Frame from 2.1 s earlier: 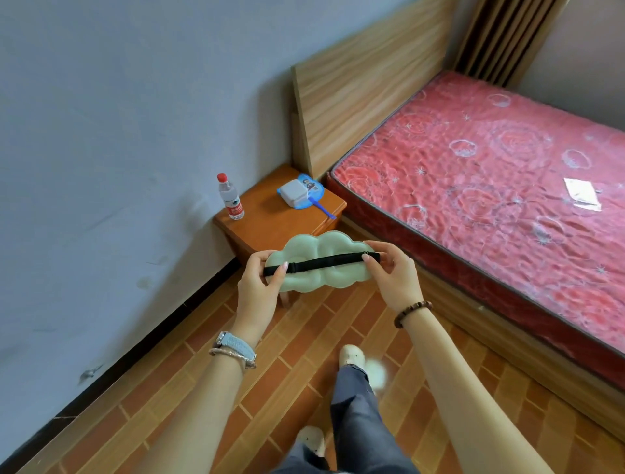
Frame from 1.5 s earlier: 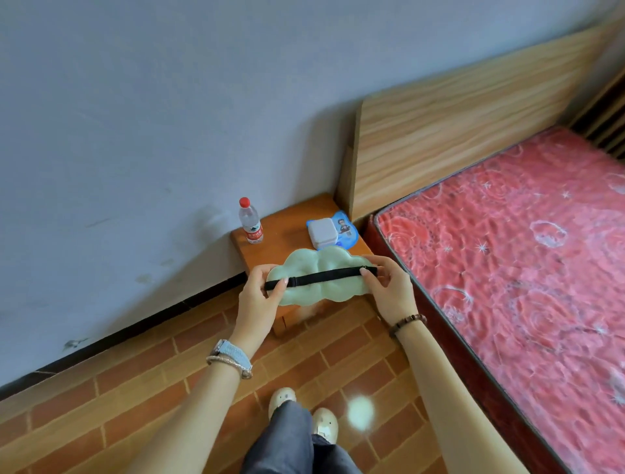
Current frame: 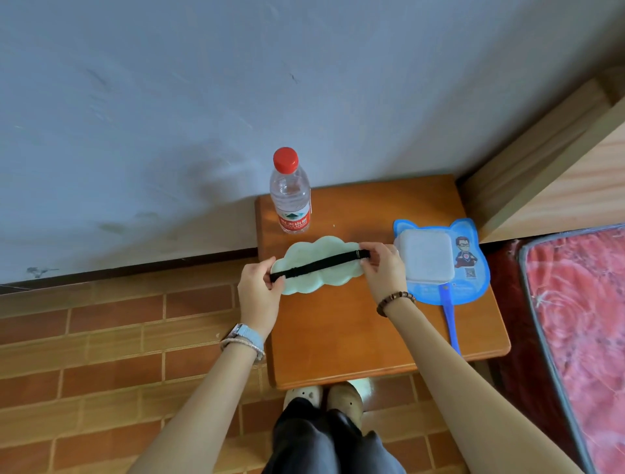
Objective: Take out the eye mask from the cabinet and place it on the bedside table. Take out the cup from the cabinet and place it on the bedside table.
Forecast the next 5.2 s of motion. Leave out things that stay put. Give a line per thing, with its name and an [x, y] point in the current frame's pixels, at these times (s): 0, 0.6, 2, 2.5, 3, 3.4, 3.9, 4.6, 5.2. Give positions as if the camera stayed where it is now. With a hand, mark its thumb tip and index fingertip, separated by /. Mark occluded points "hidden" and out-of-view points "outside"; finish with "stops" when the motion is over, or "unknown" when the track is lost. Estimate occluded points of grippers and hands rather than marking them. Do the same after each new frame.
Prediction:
green cloud-shaped eye mask: [319, 264] [321, 261] [307, 298] [307, 298] hidden hidden hidden hidden hidden

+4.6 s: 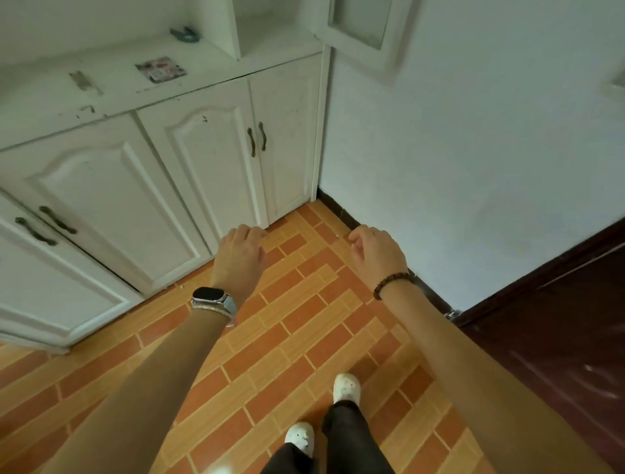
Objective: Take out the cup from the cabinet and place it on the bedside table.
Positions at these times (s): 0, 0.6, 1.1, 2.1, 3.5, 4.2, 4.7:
left hand: [259, 247]/[262, 233] [289, 171]/[288, 163] [286, 120]/[285, 114] outside outside outside [220, 35]/[202, 5]
right hand: [354, 242]/[352, 236] [360, 155]/[354, 154] [345, 116]/[341, 113] outside outside outside outside

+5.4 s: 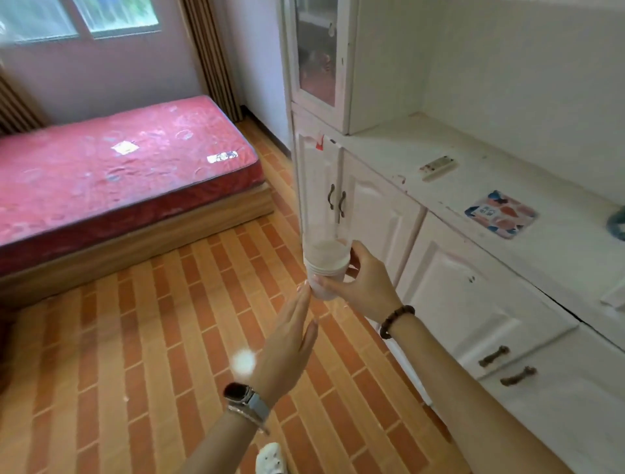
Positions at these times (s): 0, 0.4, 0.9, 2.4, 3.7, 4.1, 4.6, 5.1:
translucent plastic cup: [326, 264] [205, 271] [50, 295] outside outside outside outside outside
left hand: [319, 319]/[311, 281] [202, 329]/[188, 295] [48, 353]/[28, 323] outside outside outside outside outside
right hand: [314, 279]/[330, 246] [182, 295]/[201, 250] [12, 325]/[28, 277] outside outside outside outside outside

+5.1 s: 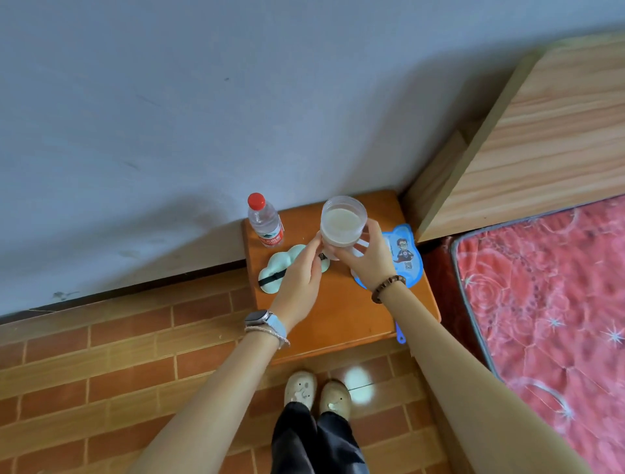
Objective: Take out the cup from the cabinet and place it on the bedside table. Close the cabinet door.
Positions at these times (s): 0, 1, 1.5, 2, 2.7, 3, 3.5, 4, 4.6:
translucent plastic cup: [342, 226] [316, 218] [315, 221] [315, 221] [315, 221] [315, 221] [315, 221] hidden hidden
left hand: [319, 256]/[321, 232] [306, 237]/[305, 220] [308, 246]/[301, 226] [292, 277]/[294, 258] [282, 297]/[289, 285] [350, 325]/[357, 319] outside outside unknown
right hand: [329, 246]/[352, 221] [330, 235]/[330, 216] [339, 237]/[339, 218] [364, 252]/[359, 244] [410, 329]/[407, 315] [470, 448]/[460, 417] outside unknown

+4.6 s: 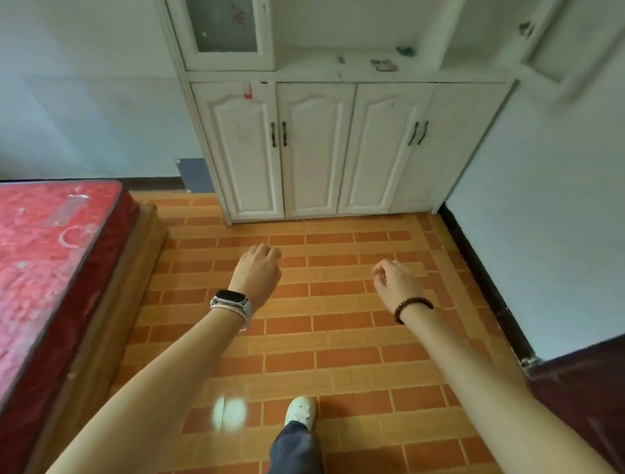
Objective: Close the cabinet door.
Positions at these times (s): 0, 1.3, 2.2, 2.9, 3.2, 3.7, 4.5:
left hand: [270, 267]/[274, 260] [478, 163]/[477, 163] [481, 106]/[482, 106] [504, 81]/[504, 81] [515, 58]/[515, 58] [540, 22]/[543, 21] outside
right hand: [379, 273]/[374, 273] [564, 199]/[560, 198] [543, 130]/[538, 129] [558, 97]/[553, 97] [568, 62]/[562, 62] [589, 23]/[583, 22] outside

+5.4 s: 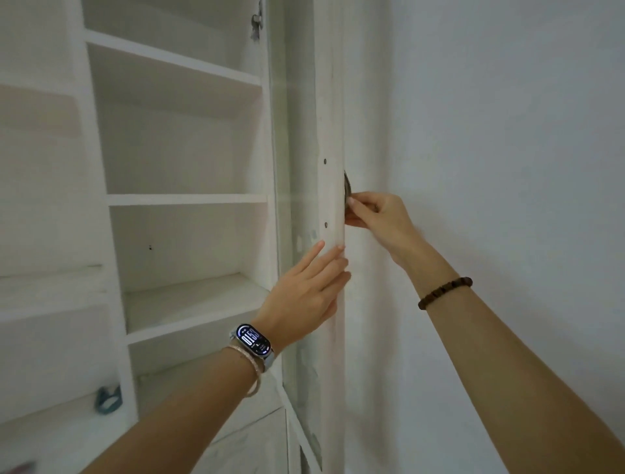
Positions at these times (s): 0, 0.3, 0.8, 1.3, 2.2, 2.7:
white glass-paneled cabinet door: [308, 200] [270, 208] [220, 201] stops
left hand: [334, 287]/[344, 272] [254, 299]/[273, 275] [125, 308]/[149, 273] [80, 303]/[103, 273] [102, 287]/[110, 253] [110, 288]/[111, 253]
right hand: [352, 202]/[343, 203] [285, 202]/[283, 201] [156, 201]/[168, 202] [114, 201]/[125, 204] [110, 200]/[125, 207] [115, 204]/[123, 205]

